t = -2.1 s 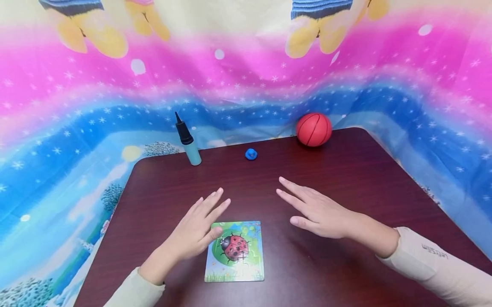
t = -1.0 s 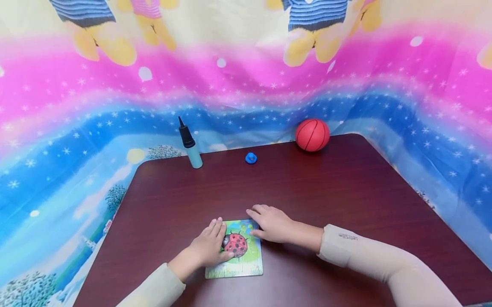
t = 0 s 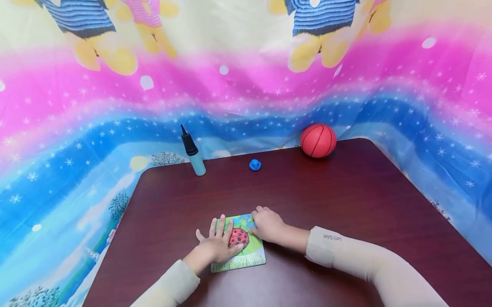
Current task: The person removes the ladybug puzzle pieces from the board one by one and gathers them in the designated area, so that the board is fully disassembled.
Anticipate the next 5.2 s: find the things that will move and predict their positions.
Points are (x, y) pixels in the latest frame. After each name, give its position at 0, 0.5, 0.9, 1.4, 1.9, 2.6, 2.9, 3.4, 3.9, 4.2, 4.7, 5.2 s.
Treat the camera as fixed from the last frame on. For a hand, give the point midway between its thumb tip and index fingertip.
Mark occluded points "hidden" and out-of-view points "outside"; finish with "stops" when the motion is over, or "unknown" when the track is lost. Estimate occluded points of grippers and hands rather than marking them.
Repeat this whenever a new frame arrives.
blue and green corner puzzle piece: (248, 223) (248, 223) (248, 223) (248, 223) (248, 223) (246, 223) (247, 222) (247, 215) (284, 198) (309, 187) (324, 180) (323, 179)
left hand: (240, 234) (240, 232) (239, 232) (239, 231) (240, 231) (240, 229) (241, 227) (241, 226) (241, 225) stops
right hand: (254, 227) (254, 222) (255, 221) (254, 220) (253, 219) (255, 220) (255, 222) (255, 213) (288, 193) (312, 182) (329, 175) (331, 171)

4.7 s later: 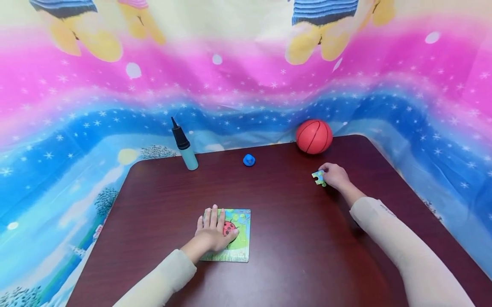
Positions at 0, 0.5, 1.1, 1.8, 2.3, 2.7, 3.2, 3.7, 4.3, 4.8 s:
blue, green and red edge puzzle piece: (230, 215) (230, 215) (230, 215) (230, 215) (219, 213) (223, 213) (223, 211) (225, 210) (271, 177) (280, 176)
left hand: (233, 220) (232, 219) (226, 219) (221, 224) unknown
right hand: (325, 172) (326, 169) (256, 197) (224, 221) (220, 211) (224, 204) (225, 207) (230, 204) (276, 172) (284, 171)

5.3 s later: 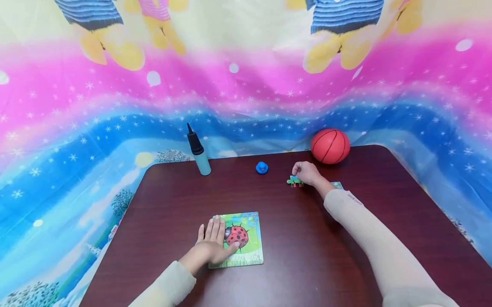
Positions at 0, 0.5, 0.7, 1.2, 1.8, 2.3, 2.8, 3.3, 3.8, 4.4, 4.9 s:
green corner puzzle piece: hidden hidden hidden hidden (221, 221) (221, 221) (222, 222) (222, 222) (248, 192) (264, 185) (265, 185)
right hand: (300, 175) (294, 175) (285, 175) (236, 230) (229, 232) (228, 225) (227, 220) (226, 219) (254, 188) (271, 179) (282, 179)

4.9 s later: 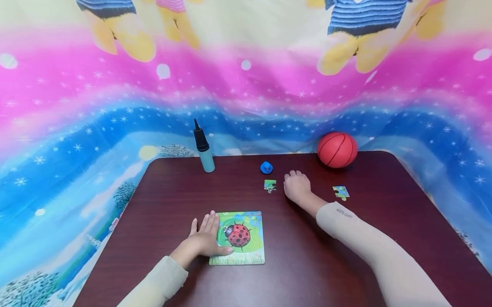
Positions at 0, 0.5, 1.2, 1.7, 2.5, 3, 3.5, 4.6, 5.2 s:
red and light green edge puzzle piece: (252, 236) (252, 236) (252, 236) (252, 236) (252, 236) (252, 236) (254, 236) (254, 236) (285, 216)
left hand: (227, 234) (227, 233) (239, 239) (246, 240) stops

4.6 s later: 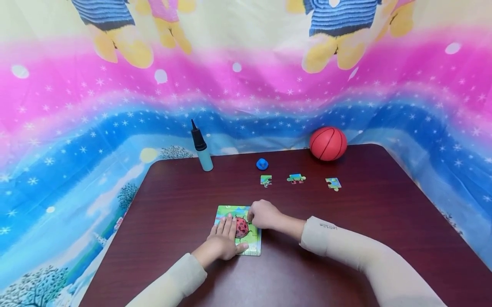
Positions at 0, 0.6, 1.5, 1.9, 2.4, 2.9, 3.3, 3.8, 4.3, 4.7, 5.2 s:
red and light green edge puzzle piece: (251, 227) (279, 206) (339, 205) stops
right hand: (254, 223) (281, 201) (344, 198) unknown

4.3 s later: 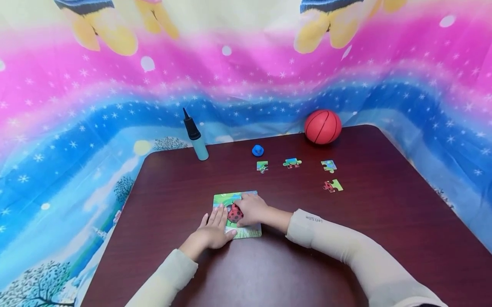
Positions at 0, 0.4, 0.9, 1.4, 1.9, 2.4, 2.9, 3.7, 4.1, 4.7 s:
red black-spotted puzzle piece: (236, 213) (235, 210) (234, 211) (234, 211) (235, 212) (234, 214) (248, 197) (296, 188) stops
right hand: (237, 216) (236, 213) (236, 212) (236, 211) (235, 208) (234, 211) (248, 190) (294, 178) (291, 173) (255, 202)

